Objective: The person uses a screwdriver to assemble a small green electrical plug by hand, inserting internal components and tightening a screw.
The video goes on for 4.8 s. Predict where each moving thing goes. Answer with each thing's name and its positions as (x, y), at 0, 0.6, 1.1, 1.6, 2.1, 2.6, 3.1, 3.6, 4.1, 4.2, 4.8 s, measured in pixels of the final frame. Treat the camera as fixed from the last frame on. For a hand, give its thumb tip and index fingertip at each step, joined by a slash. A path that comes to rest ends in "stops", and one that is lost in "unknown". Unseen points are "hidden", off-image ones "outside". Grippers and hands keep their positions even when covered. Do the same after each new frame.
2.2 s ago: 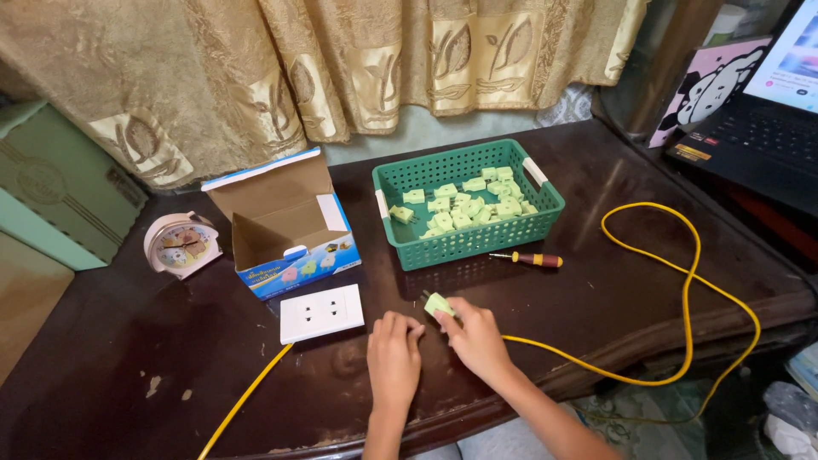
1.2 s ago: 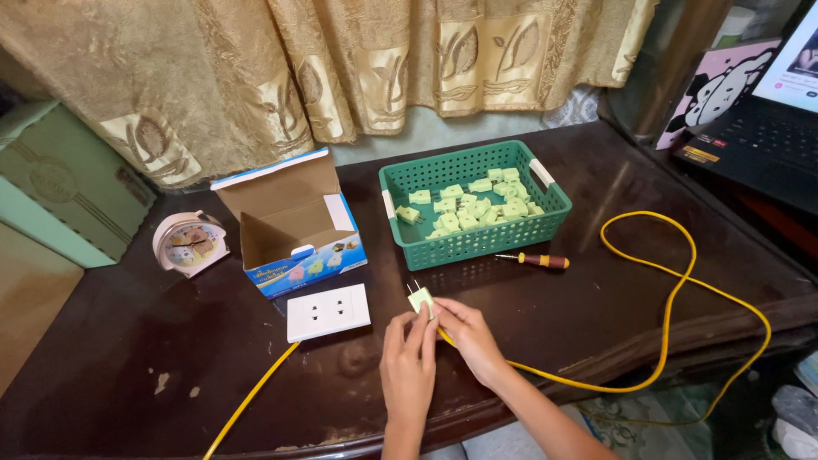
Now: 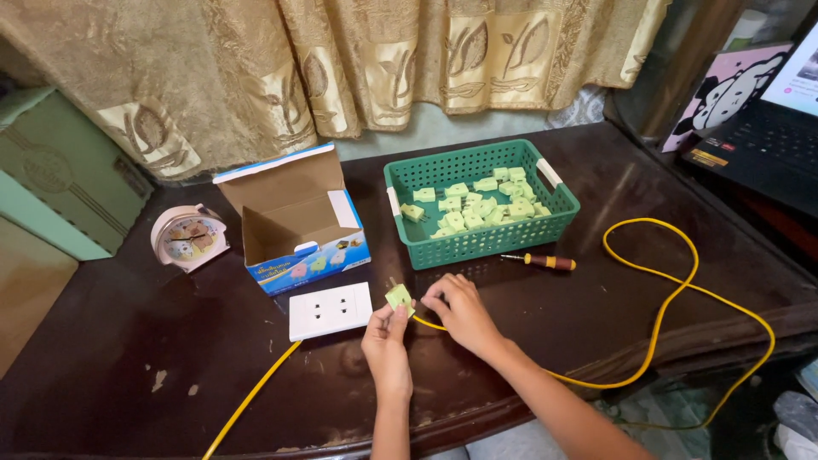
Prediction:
red and yellow screwdriver: (543, 261) (543, 261) (543, 261) (543, 261) (520, 271) (442, 315) (440, 311) stops
right hand: (424, 299)/(427, 304) (413, 302)/(411, 300) (418, 317)/(405, 301) (433, 316)/(420, 291) (521, 278)/(525, 276) (427, 321)/(444, 310) (425, 304)/(449, 311) (429, 318)/(447, 309) (425, 326)/(439, 304) (432, 322)/(443, 307) (421, 326)/(436, 302)

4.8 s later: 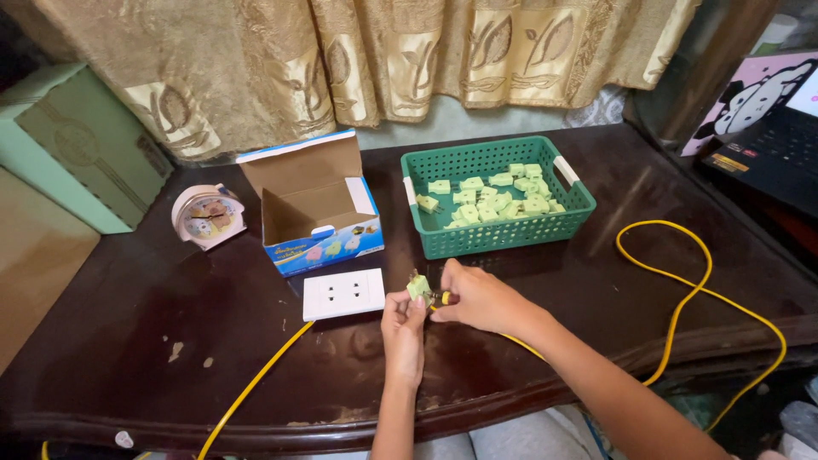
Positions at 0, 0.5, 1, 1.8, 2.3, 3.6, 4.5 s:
red and yellow screwdriver: (450, 298) (451, 292) (448, 291) (454, 293) (450, 296) (449, 308) (483, 313)
right hand: (433, 315)/(448, 292) (441, 276)/(455, 290) (439, 289)/(457, 297) (443, 280)/(464, 299) (438, 303)/(460, 298) (430, 305)/(451, 319) (464, 290)/(461, 303)

